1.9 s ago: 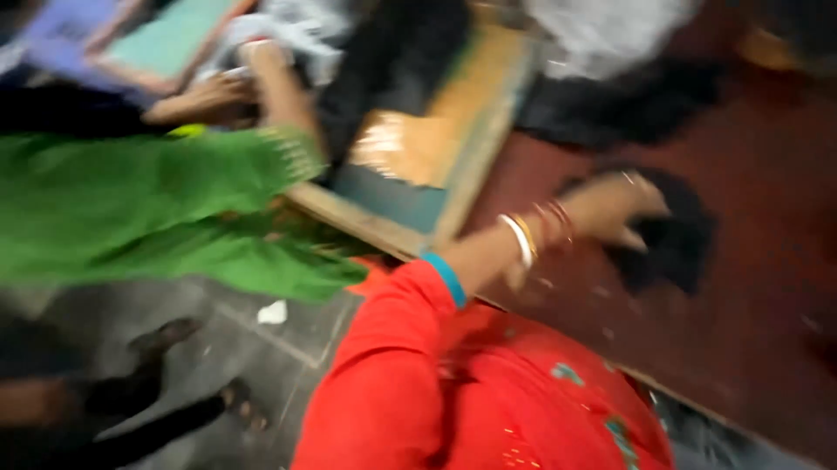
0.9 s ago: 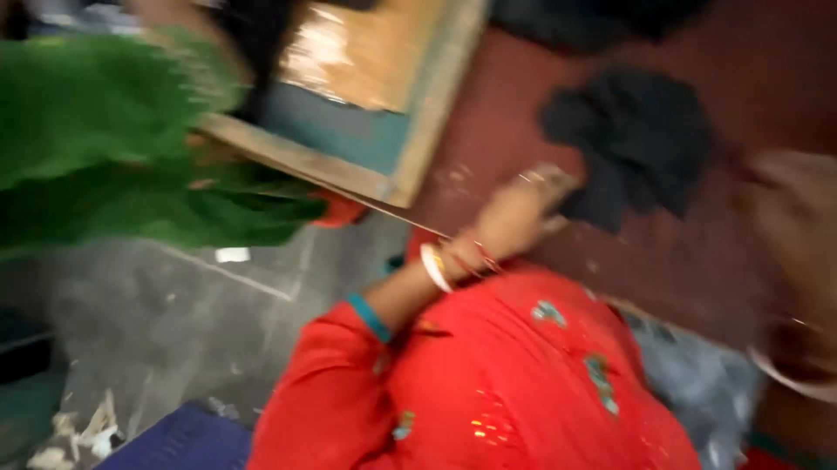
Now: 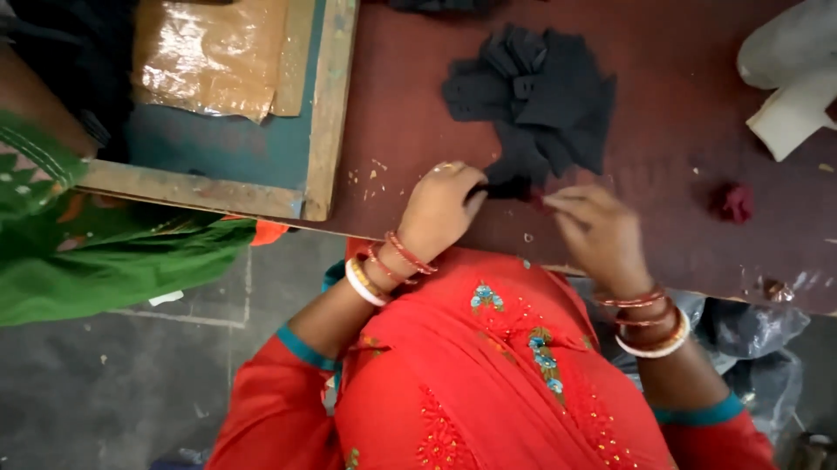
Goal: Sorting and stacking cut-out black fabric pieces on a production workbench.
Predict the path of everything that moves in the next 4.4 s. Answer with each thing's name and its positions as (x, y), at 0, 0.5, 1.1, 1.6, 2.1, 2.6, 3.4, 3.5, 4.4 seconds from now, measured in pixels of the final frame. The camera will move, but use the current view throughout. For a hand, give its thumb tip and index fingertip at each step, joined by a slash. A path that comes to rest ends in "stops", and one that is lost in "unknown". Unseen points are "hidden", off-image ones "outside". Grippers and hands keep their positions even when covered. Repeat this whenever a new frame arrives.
small maroon cloth swab: (538, 197) (510, 172) (578, 174) (588, 173) (520, 208) (526, 213) (515, 177) (512, 166) (585, 184)
black fabric cut-out: (515, 170) (421, 130) stops
black fabric cut-out: hidden (507, 149) (466, 145) hidden hidden hidden hidden hidden hidden
black fabric cut-out: hidden hidden hidden hidden (533, 170) (522, 180) (418, 152) (418, 152) hidden
black fabric cut-out: hidden hidden hidden hidden hidden hidden (507, 184) (508, 183) (415, 144)
left hand: (477, 194)/(477, 180) (486, 191)/(478, 160) (451, 185)/(441, 160) (528, 101)/(556, 89) (495, 212)/(497, 184) (481, 208)/(479, 185) (498, 200)/(502, 171) (499, 200)/(500, 172) (529, 145)/(525, 105)
right hand: (560, 214)/(549, 199) (532, 182)/(520, 168) (591, 199)/(584, 184) (606, 194)/(603, 175) (539, 219)/(526, 203) (552, 230)/(541, 216) (532, 193)/(519, 179) (526, 181)/(514, 165) (602, 198)/(601, 182)

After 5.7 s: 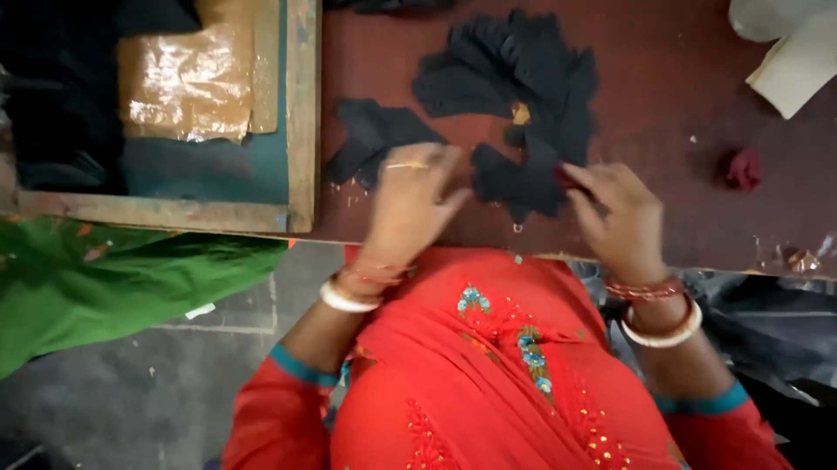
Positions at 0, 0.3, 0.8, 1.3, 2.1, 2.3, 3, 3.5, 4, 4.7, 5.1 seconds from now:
small maroon cloth swab: (564, 175) (529, 158) (561, 195) (530, 171) (581, 192) (567, 183) (530, 211) (511, 207) (517, 162) (525, 200) (519, 224)
black fabric cut-out: (521, 180) (516, 180) (511, 164) (399, 133) (399, 133) hidden hidden hidden hidden hidden hidden
black fabric cut-out: hidden hidden hidden (515, 182) (491, 153) (407, 133) (399, 140) hidden hidden hidden hidden
black fabric cut-out: hidden hidden hidden hidden (530, 188) (530, 188) (527, 174) (402, 138) hidden hidden hidden
black fabric cut-out: hidden hidden hidden hidden hidden hidden hidden (528, 173) (399, 143) (399, 143) hidden
left hand: (459, 192)/(447, 149) (505, 197)/(506, 172) (482, 193)/(472, 164) (503, 196)/(505, 170) (465, 184)/(453, 158) (438, 184)/(414, 137) (490, 199)/(487, 173) (488, 191)/(494, 165) (494, 199)/(494, 175) (485, 202)/(482, 163) (494, 201)/(494, 179)
right hand: (574, 191)/(569, 169) (540, 176)/(526, 158) (577, 211)/(562, 190) (540, 197)/(530, 171) (591, 204)/(586, 184) (578, 192)/(573, 172) (550, 222)/(538, 204) (526, 216)/(516, 199) (532, 182)/(518, 167) (540, 211)/(528, 195) (539, 229)/(524, 214)

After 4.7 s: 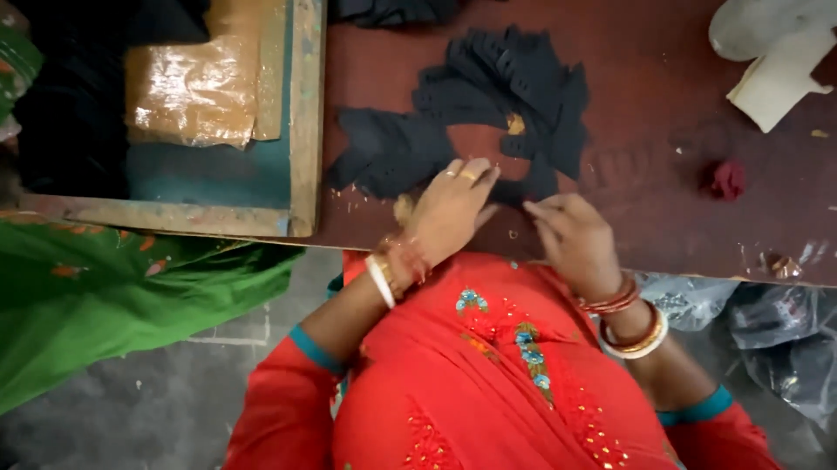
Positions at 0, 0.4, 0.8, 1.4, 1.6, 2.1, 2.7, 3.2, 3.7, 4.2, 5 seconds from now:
small maroon cloth swab: (528, 208) (522, 231) (594, 212) (583, 194) (562, 177) (583, 199) (575, 183) (566, 198) (543, 175) (566, 187) (539, 159)
black fabric cut-out: (528, 187) (530, 197) (433, 162) (390, 159) stops
black fabric cut-out: hidden hidden hidden (571, 154) (568, 163) (589, 195) (597, 211) stops
black fabric cut-out: hidden hidden hidden hidden hidden hidden (565, 160) (560, 164) (545, 149) (554, 150) (534, 163)
left hand: (490, 209)/(487, 171) (498, 208)/(498, 187) (423, 199)/(407, 180) (528, 177)/(535, 144) (533, 186)/(544, 164) (542, 205)/(549, 179) (531, 187)/(538, 154) (531, 190)/(534, 163) (513, 178)/(513, 152) (519, 165)/(517, 153) (513, 179)/(515, 156)
right hand: (543, 218)/(531, 202) (542, 236)/(527, 221) (605, 224)/(601, 206) (592, 207)/(588, 188) (572, 189)/(566, 172) (598, 209)/(588, 191) (585, 191)/(577, 176) (586, 213)/(571, 197) (558, 182)/(547, 168) (581, 195)/(573, 183) (551, 174)/(540, 161)

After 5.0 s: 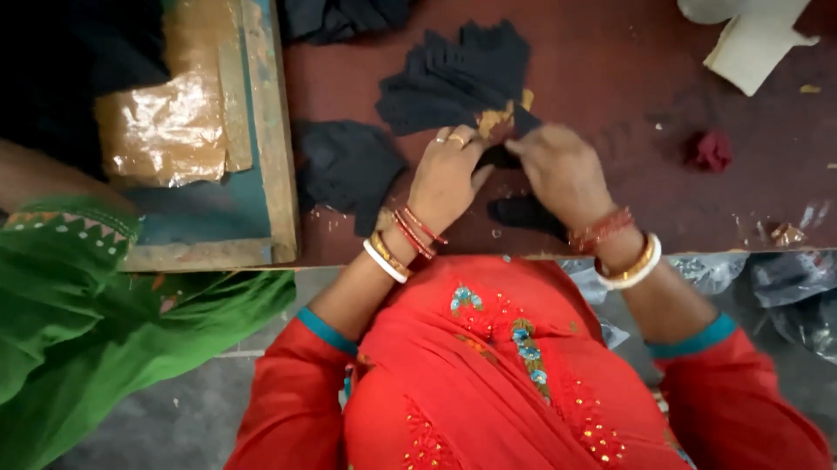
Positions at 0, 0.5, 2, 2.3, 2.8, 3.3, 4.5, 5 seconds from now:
small maroon cloth swab: (511, 146) (651, 136) (658, 98) (686, 114) (659, 122) (585, 157) (595, 173) (506, 166)
black fabric cut-out: (530, 214) (530, 214) (531, 237) (463, 202) hidden hidden hidden hidden
black fabric cut-out: (507, 150) (533, 141) (536, 228) (502, 175) hidden hidden hidden hidden
black fabric cut-out: hidden hidden hidden hidden hidden (511, 135) (445, 141) (356, 158)
left hand: (488, 170)/(486, 146) (506, 176)/(500, 161) (502, 243)/(509, 228) (474, 217)/(472, 199) (400, 121)/(364, 63) (493, 184)/(498, 151) (442, 176)/(423, 149) (481, 190)/(479, 154)
right hand: (526, 159)/(512, 148) (655, 150)/(652, 133) (668, 93)/(680, 72) (692, 112)/(699, 85) (662, 129)/(668, 109) (597, 164)/(596, 148) (603, 173)/(601, 162) (518, 179)/(504, 166)

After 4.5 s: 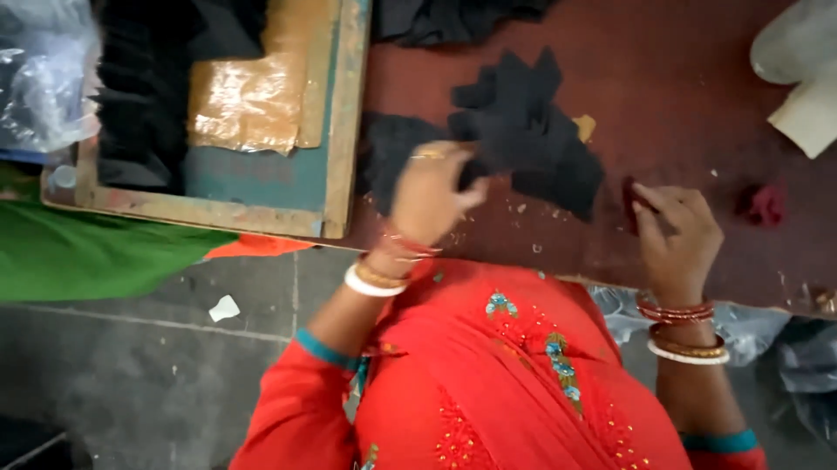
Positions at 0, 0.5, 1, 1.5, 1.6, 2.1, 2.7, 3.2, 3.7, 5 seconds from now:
small maroon cloth swab: (632, 202) (545, 183) (547, 219) (587, 193) (589, 200) (594, 193) (556, 186) (556, 217) (543, 159) (538, 168)
black fabric cut-out: (489, 150) (402, 154) (402, 154) hidden hidden hidden hidden hidden hidden hidden
black fabric cut-out: hidden (528, 180) (541, 183) (439, 130) (441, 129) (433, 143) (426, 172) (426, 172) hidden hidden
black fabric cut-out: hidden hidden hidden (547, 179) (547, 179) (547, 179) (548, 173) (560, 190) (552, 228) (552, 228)
left hand: (481, 184)/(467, 155) (517, 203)/(520, 167) (512, 206)/(509, 181) (441, 164)/(422, 152) (446, 165)/(428, 146) (418, 179)/(405, 149) (524, 200)/(525, 169) (530, 213)/(532, 190) (521, 183)/(521, 161) (509, 177)/(507, 156)
right hand: (641, 203)/(640, 191) (555, 197)/(544, 183) (564, 229)/(552, 213) (594, 204)/(593, 188) (597, 204)/(596, 189) (604, 200)/(604, 188) (569, 198)/(561, 182) (573, 222)/(559, 206) (555, 171)/(545, 158) (559, 176)/(541, 155)

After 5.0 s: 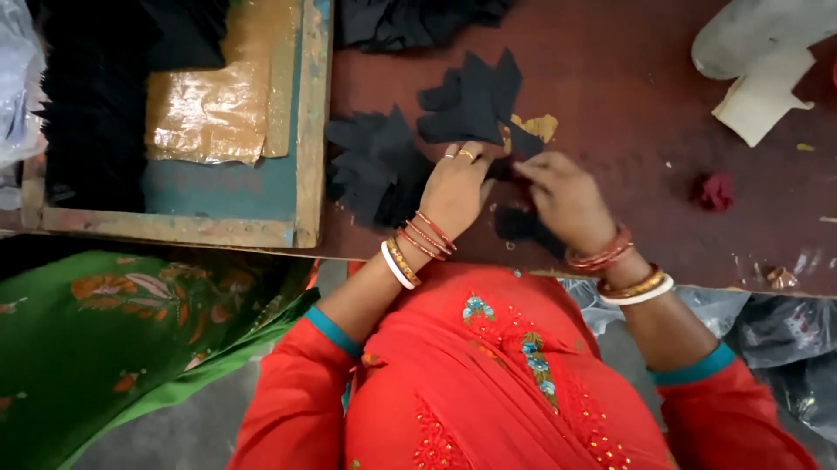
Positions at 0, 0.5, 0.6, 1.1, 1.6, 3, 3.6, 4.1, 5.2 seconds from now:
small maroon cloth swab: (518, 174) (546, 198) (618, 179) (613, 190) (610, 193) (593, 209) (531, 178) (528, 143) (524, 211)
black fabric cut-out: (515, 154) (521, 167) (527, 166) (534, 226) hidden hidden hidden hidden hidden
black fabric cut-out: hidden hidden (466, 123) (466, 123) (466, 123) (465, 155) (426, 152) stops
black fabric cut-out: hidden hidden hidden hidden hidden (541, 170) (520, 185) (527, 157) (489, 147)
left hand: (490, 184)/(487, 164) (491, 190)/(489, 171) (494, 190)/(494, 176) (504, 235)/(504, 210) (396, 157)/(358, 96) (449, 190)/(436, 161) (512, 196)/(510, 172) (518, 186)/(513, 166) (502, 222)/(496, 209)
right hand: (538, 181)/(520, 161) (566, 205)/(554, 192) (621, 194)/(614, 181) (619, 203)/(619, 191) (618, 204)/(620, 193) (595, 222)/(592, 205) (546, 184)/(535, 172) (546, 160)/(531, 148) (538, 231)/(525, 209)

